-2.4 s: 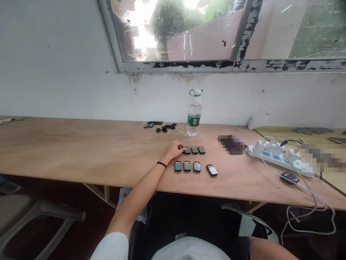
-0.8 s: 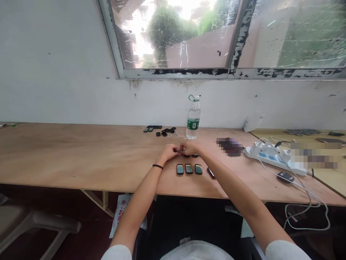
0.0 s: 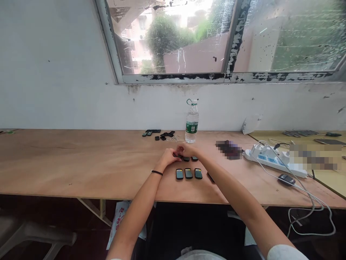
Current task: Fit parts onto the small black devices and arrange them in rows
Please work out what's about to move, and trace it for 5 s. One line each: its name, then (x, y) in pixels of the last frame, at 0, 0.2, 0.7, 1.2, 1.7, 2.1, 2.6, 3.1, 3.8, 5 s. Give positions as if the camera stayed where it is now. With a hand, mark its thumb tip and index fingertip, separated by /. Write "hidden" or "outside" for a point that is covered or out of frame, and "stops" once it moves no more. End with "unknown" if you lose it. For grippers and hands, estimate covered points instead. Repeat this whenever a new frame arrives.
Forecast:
left hand: (181, 160)/(178, 159) (181, 160)/(177, 159) (187, 156)/(184, 157) (186, 162)/(184, 161) (189, 164)/(186, 162) (187, 162)/(186, 161) (191, 158)/(189, 159) (195, 159)/(195, 159) (196, 160)/(196, 160) (204, 160)/(202, 160)
right hand: (181, 154)/(178, 153) (181, 153)/(179, 154) (192, 157)/(187, 157) (189, 160)/(186, 157) (188, 159)/(186, 157) (189, 154)/(186, 155) (199, 156)/(193, 156) (197, 158)/(196, 155) (197, 154)/(194, 154) (207, 160)/(205, 156)

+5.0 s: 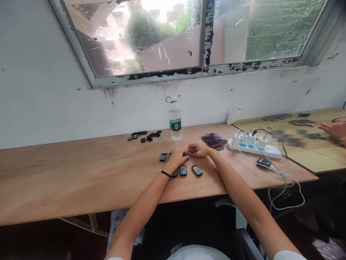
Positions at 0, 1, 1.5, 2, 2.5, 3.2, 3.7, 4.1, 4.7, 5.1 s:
left hand: (189, 157)/(187, 157) (190, 157)/(189, 157) (171, 175)/(167, 174) (159, 181)/(162, 179) (160, 181)/(161, 180) (163, 181)/(164, 180) (164, 182)/(165, 180) (163, 180)/(164, 178) (174, 180)/(173, 178) (172, 180)/(174, 179)
right hand: (192, 156)/(190, 153) (188, 148)/(186, 150) (177, 158)/(173, 161) (167, 176)/(164, 174) (166, 178)/(163, 172) (163, 171)/(162, 171) (166, 166)/(165, 170) (177, 173)/(172, 170) (173, 170)/(173, 170) (176, 176)/(174, 171)

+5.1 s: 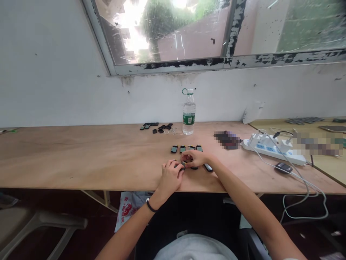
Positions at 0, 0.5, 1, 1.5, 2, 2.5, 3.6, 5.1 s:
small black device: (208, 168) (208, 168) (208, 168) (208, 168) (208, 168) (208, 168) (212, 172) (213, 175)
left hand: (182, 171)/(184, 170) (183, 172)/(184, 170) (184, 171)/(185, 169) (185, 172)/(186, 168) (195, 170)/(195, 169) (194, 170)/(195, 170) (208, 181)/(207, 179) (211, 182)/(213, 181)
right hand: (186, 167)/(185, 163) (186, 166)/(185, 162) (185, 159)/(182, 160) (199, 164)/(193, 162) (199, 166)/(194, 163) (199, 165)/(196, 161) (212, 171)/(209, 168) (216, 181)/(216, 175)

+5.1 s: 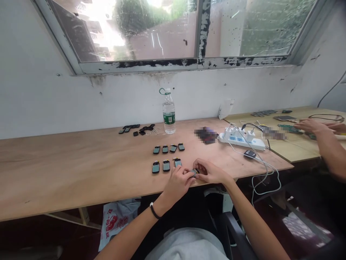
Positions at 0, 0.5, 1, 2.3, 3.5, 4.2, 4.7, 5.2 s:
small black device: (194, 172) (194, 172) (191, 173) (190, 166) (189, 166) (186, 163) stops
clear water bottle with green label: (169, 113) (169, 113) (169, 113) (169, 113) (169, 113) (169, 113) (168, 114) (154, 111)
left hand: (193, 178)/(194, 177) (194, 179)/(193, 177) (191, 177)/(191, 177) (190, 170)/(190, 171) (188, 169)/(188, 169) (172, 133)/(168, 127) (175, 118)/(164, 111) (161, 117)/(152, 111)
right hand: (197, 177)/(196, 171) (195, 175)/(196, 172) (193, 169)/(190, 169) (193, 167)/(184, 167) (184, 157)/(183, 158) (187, 151)/(185, 152) (188, 146)/(186, 147) (182, 92)/(179, 96)

